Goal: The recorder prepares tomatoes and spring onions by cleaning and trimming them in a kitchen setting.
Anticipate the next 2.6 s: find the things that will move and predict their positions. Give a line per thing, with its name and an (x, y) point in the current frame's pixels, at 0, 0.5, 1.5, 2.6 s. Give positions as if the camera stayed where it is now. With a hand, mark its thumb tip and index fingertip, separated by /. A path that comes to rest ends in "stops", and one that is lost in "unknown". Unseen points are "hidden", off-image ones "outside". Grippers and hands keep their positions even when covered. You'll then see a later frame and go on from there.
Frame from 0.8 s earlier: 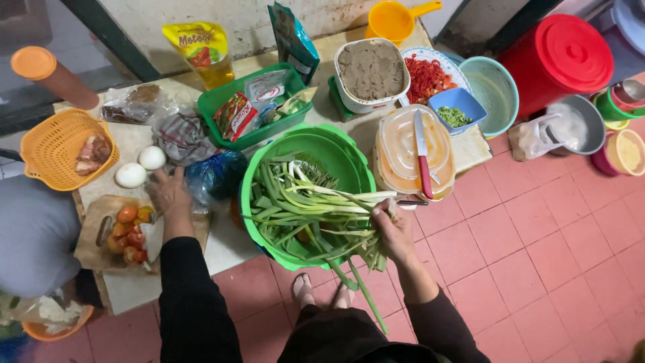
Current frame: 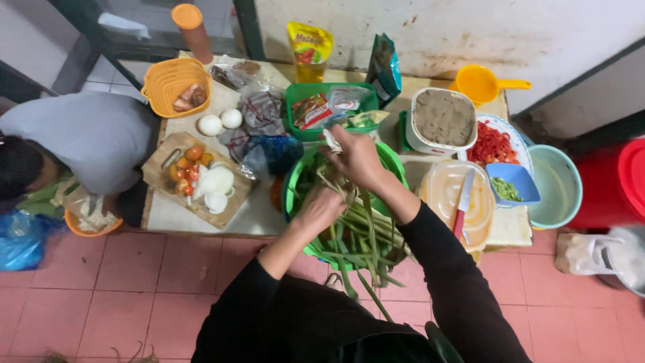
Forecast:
green plastic colander: (345, 205) (345, 205) (345, 205) (333, 190)
handful of wilted spring onion trimmings: (348, 182) (294, 116) (409, 177) outside
peeled white onion: (210, 125) (218, 129) (332, 166) (354, 168)
peeled white onion: (232, 118) (236, 124) (373, 165) (374, 201)
left hand: (345, 207)/(346, 195) (220, 142)/(223, 127) (321, 177)/(329, 149) (286, 219)/(288, 203)
right hand: (325, 147)/(330, 135) (240, 124)/(234, 118) (375, 165)/(378, 155) (452, 350)/(472, 357)

